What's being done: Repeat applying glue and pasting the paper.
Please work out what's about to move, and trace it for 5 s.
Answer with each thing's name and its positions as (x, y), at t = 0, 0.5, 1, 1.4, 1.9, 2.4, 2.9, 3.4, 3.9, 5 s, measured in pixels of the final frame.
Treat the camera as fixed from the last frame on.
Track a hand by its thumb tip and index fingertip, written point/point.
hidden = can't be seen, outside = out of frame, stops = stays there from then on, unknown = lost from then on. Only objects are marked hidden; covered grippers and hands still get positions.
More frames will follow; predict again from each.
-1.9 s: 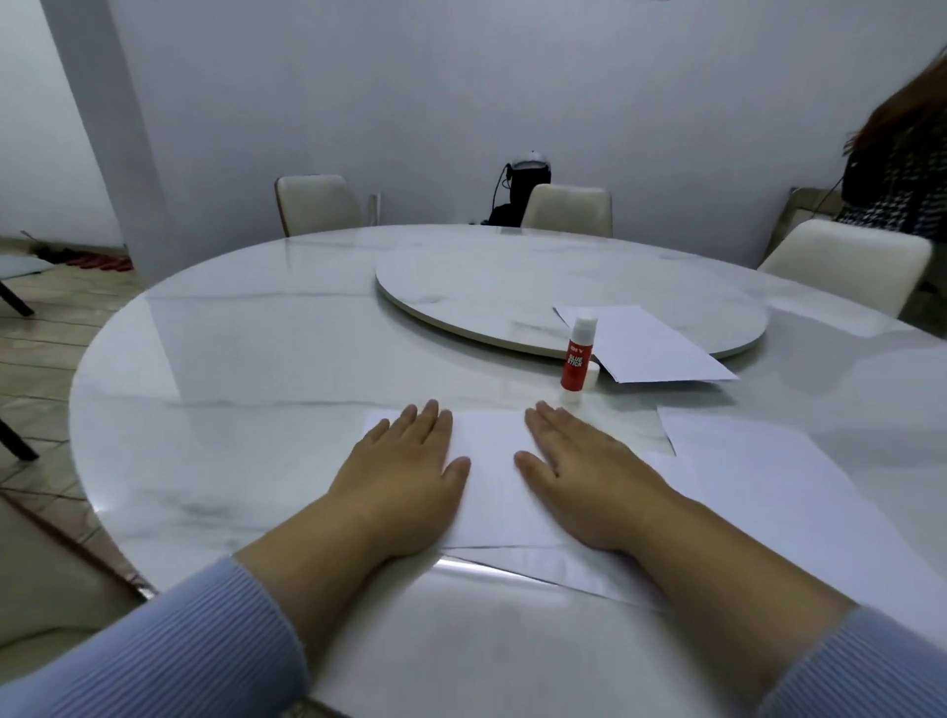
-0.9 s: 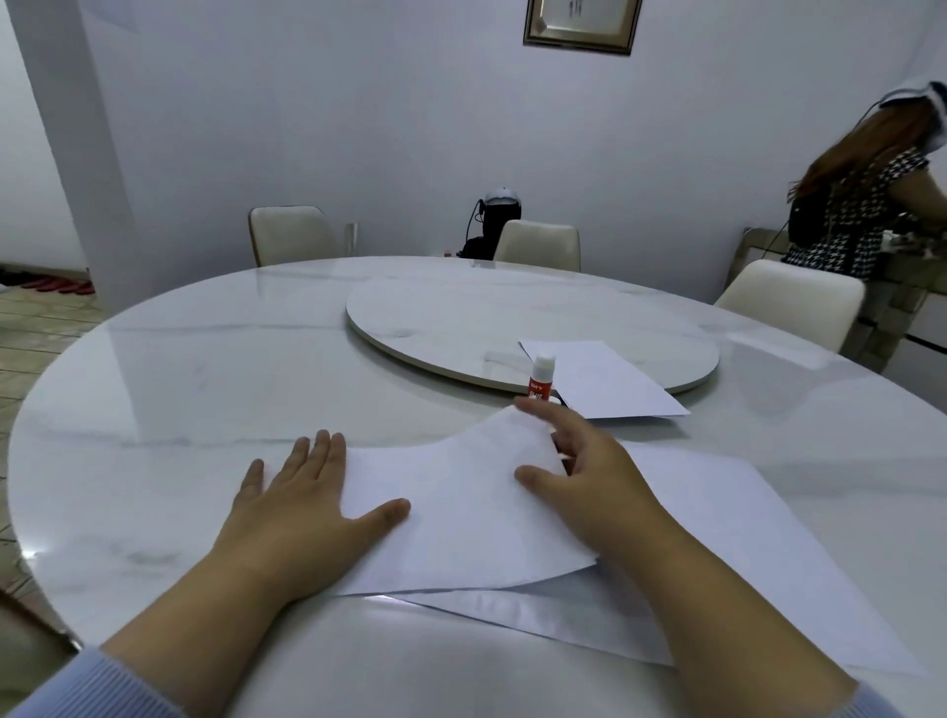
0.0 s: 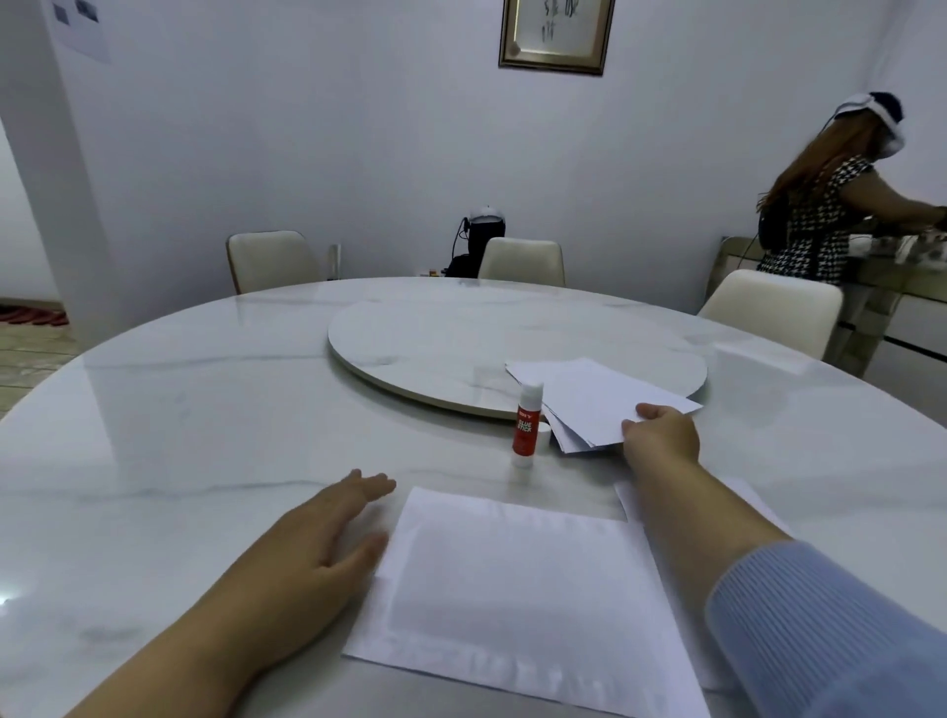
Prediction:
red glue stick: (527, 425) (527, 425) (527, 425) (527, 425) (527, 425) (578, 370) (595, 441) (563, 472) (610, 472) (603, 580)
white paper sheet: (604, 398) (584, 393) (590, 396) stops
white paper sheet: (518, 592) (518, 592) (518, 592) (518, 592) (521, 591) (431, 521) (426, 528) (426, 535) (430, 536) (498, 605)
left hand: (387, 528)/(404, 478) (396, 548)/(422, 490) (396, 550)/(425, 496) (399, 553)/(427, 503) (418, 570)/(441, 520) (358, 524)/(359, 477) (521, 559)/(499, 476) (522, 574)/(506, 484) (506, 551)/(525, 494) (530, 586)/(527, 496)
right hand: (633, 422)/(640, 407) (593, 399)/(625, 404) (601, 423)/(624, 419) (603, 422)/(627, 411) (519, 412)/(559, 397) (560, 388)/(555, 379) (576, 452)/(587, 427) (552, 481)/(550, 470) (608, 474)/(593, 468) (592, 563)/(584, 573)

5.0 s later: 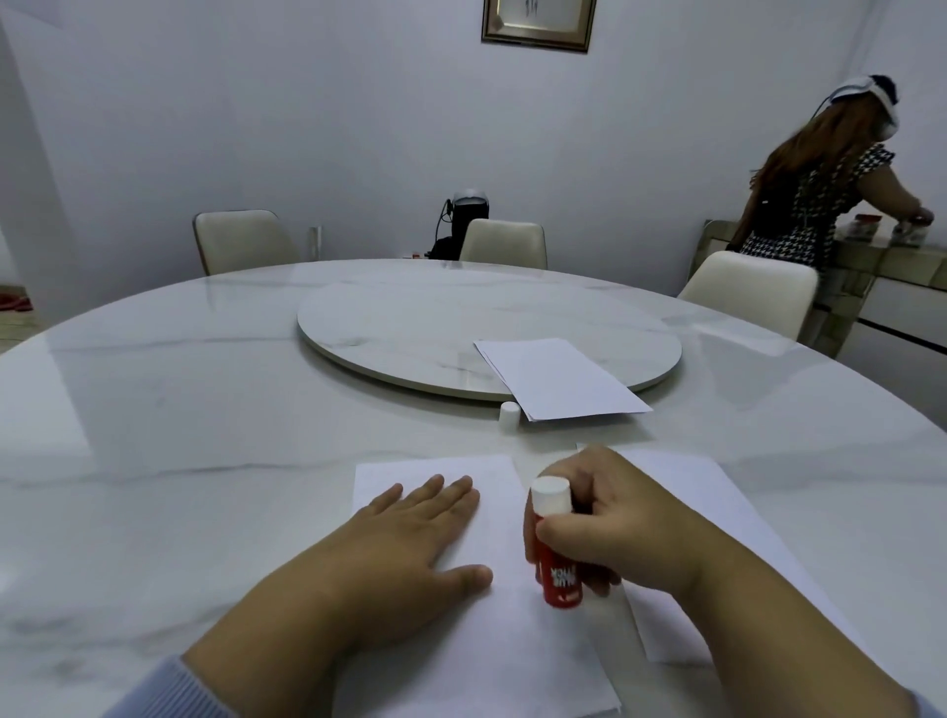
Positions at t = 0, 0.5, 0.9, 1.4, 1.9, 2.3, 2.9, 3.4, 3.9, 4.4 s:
red glue stick: (558, 557) (583, 425) (535, 452) (545, 562) (593, 436) (555, 422) (532, 477) (593, 476) (588, 422) (534, 463)
white paper sheet: (459, 585) (399, 571) (384, 556) (386, 557) (393, 550) (433, 555) (443, 566) (433, 565) (386, 529) (394, 546)
left hand: (490, 565)/(491, 476) (488, 515)/(472, 454) (481, 558)/(489, 480) (484, 545)/(484, 474) (474, 519)/(442, 472) (484, 505)/(463, 437) (491, 537)/(480, 461) (469, 550)/(491, 477) (484, 528)/(480, 463) (497, 551)/(505, 480)
right hand: (545, 541)/(541, 551) (591, 404)/(580, 422) (532, 455)/(518, 447) (551, 537)/(513, 556) (611, 412)/(577, 423) (559, 428)/(543, 413) (528, 482)/(514, 478) (600, 453)/(566, 465) (601, 405)/(583, 412) (529, 467)/(516, 462)

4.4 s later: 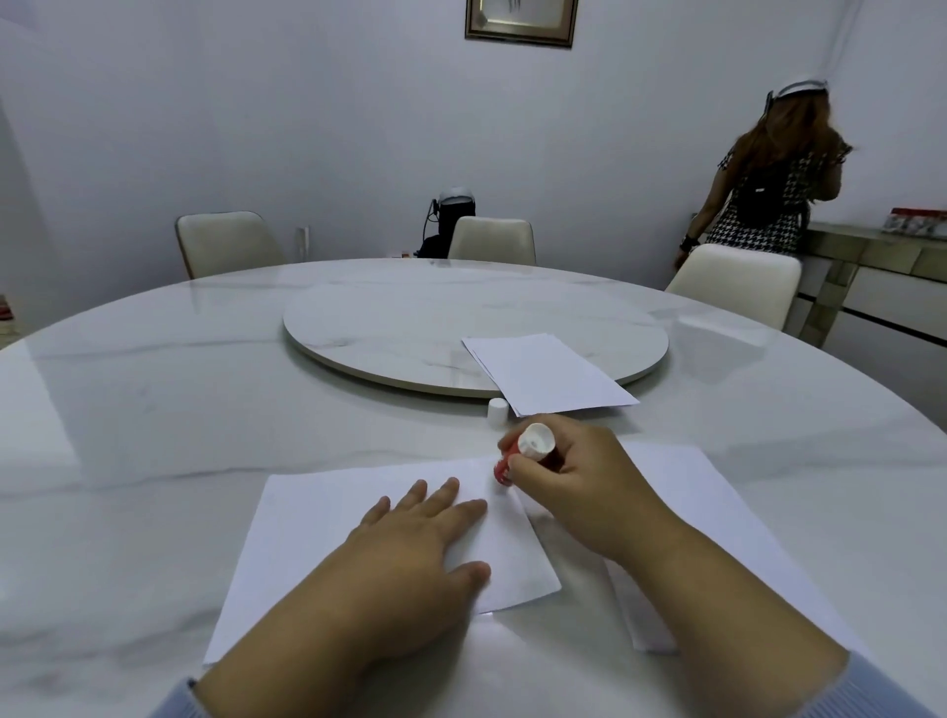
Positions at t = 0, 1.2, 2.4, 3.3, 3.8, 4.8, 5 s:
red glue stick: (518, 457) (449, 384) stops
white paper sheet: (703, 518) (703, 518) (784, 383) (460, 498) (451, 519) (446, 532) (446, 532)
left hand: (485, 547)/(493, 475) (509, 575)/(526, 493) (501, 436)/(489, 370) (348, 496)/(353, 489) (339, 525)/(339, 511) (332, 534)/(330, 527) (333, 542)/(330, 533)
right hand: (514, 462)/(502, 457) (434, 405)/(455, 379) (841, 397)/(796, 360) (555, 510)/(555, 489) (540, 522)/(545, 501) (535, 535)/(543, 522) (535, 536)/(545, 522)

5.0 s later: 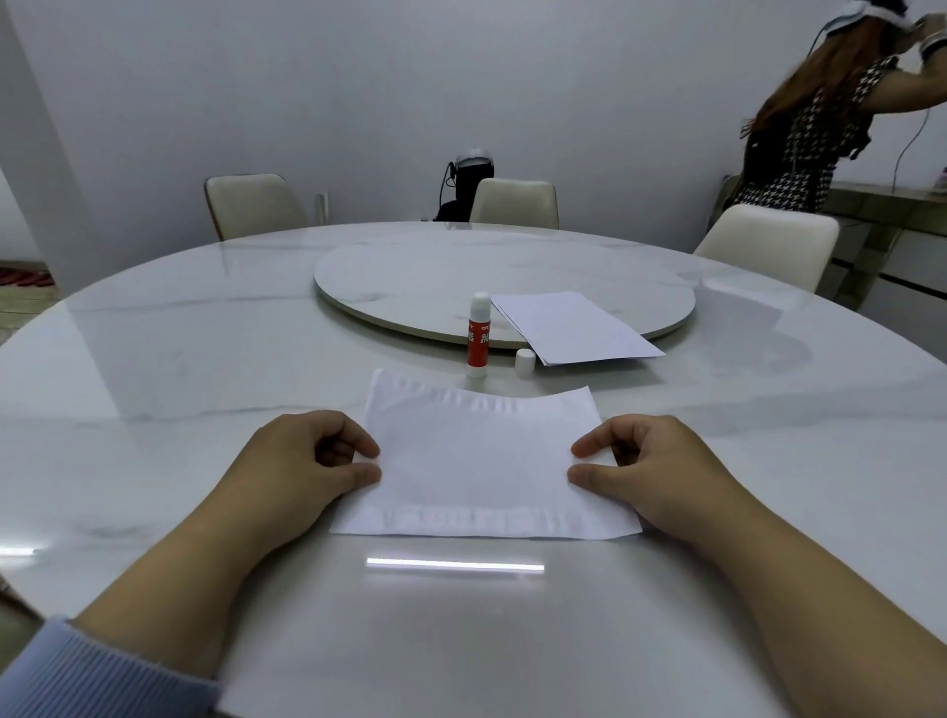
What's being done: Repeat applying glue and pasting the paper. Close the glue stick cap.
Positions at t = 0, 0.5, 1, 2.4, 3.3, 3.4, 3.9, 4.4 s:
white paper sheet: (573, 327) (573, 327) (573, 327) (512, 218) (479, 439) (481, 442) (476, 454) (483, 457)
stack of white paper sheets: hidden hidden hidden (410, 389) (479, 528) (481, 530) (473, 533) hidden
left hand: (377, 468)/(375, 459) (379, 439)/(379, 411) (442, 438)/(430, 385) (354, 322)/(407, 321) (354, 443)/(373, 409) (361, 442)/(377, 408) (361, 448)/(381, 403) (442, 312)/(417, 290)
right hand: (563, 468)/(573, 456) (571, 453)/(579, 402) (527, 447)/(545, 395) (676, 219)/(656, 167) (570, 453)/(561, 424) (571, 453)/(567, 426) (564, 461)/(574, 437) (588, 403)/(599, 407)

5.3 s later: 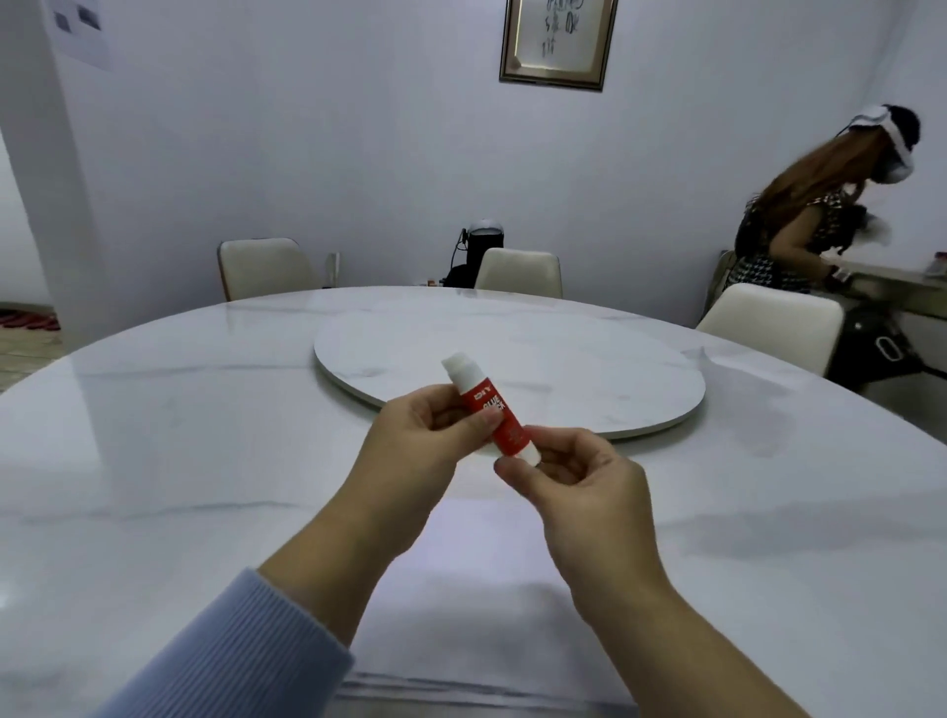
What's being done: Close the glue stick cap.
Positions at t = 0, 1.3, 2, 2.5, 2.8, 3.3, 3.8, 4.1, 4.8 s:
red glue stick: (491, 410) (484, 437) (486, 445) (505, 461) (507, 459) (504, 461) (487, 448) (496, 450) (464, 444)
left hand: (498, 413)/(504, 399) (494, 435)/(499, 419) (496, 439)/(504, 428) (511, 454)/(520, 442) (510, 450)/(520, 439) (510, 455)/(522, 443) (495, 440)/(500, 426) (501, 445)/(509, 430) (461, 427)/(483, 422)
right hand: (497, 457)/(515, 439) (492, 483)/(482, 481) (484, 495)/(509, 450) (473, 524)/(529, 434) (470, 517)/(527, 432) (483, 512)/(527, 431) (495, 494)/(527, 421) (479, 509)/(528, 426) (538, 471)/(514, 446)

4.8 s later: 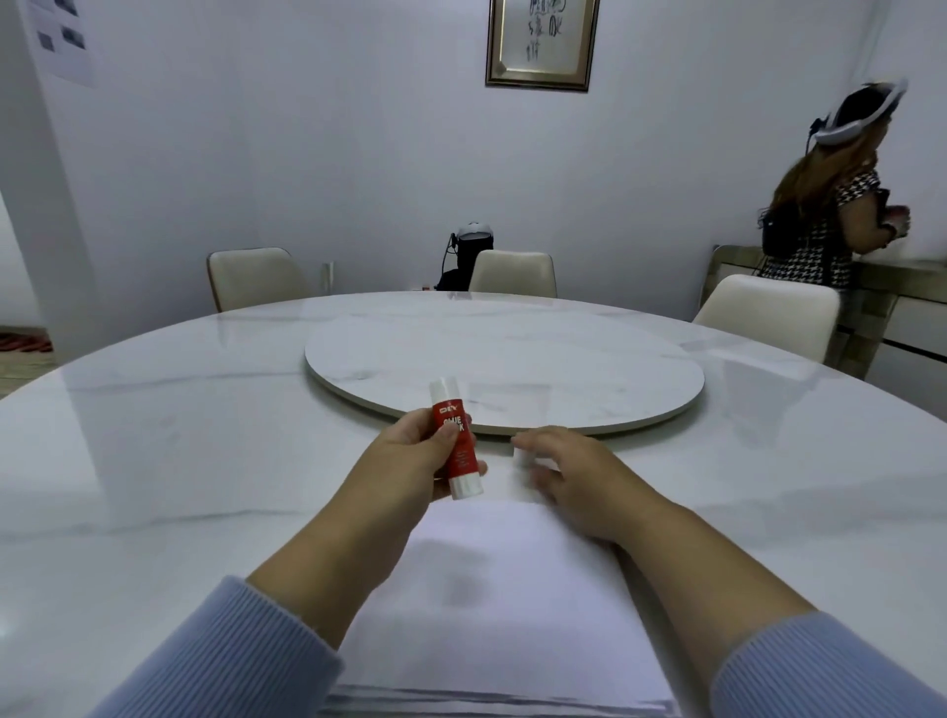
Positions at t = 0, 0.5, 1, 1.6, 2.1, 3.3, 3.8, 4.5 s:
red glue stick: (456, 438) (475, 459) (506, 476) (505, 463) (506, 468) (499, 475) (493, 475) (490, 470)
white glue stick cap: (524, 454) (563, 410) (517, 407) (516, 393) (515, 398) (514, 408) (503, 410) (498, 402)
left hand: (452, 421)/(475, 415) (472, 445)/(497, 440) (503, 454)/(526, 437) (502, 443)/(523, 437) (504, 448)/(521, 436) (505, 461)/(521, 456) (499, 458)/(516, 455) (494, 453)/(514, 450)
right hand: (536, 466)/(510, 441) (546, 409)/(541, 388) (492, 411)/(502, 400) (510, 404)/(502, 378) (502, 409)/(495, 384) (501, 424)/(491, 394) (500, 426)/(485, 394) (503, 427)/(492, 388)

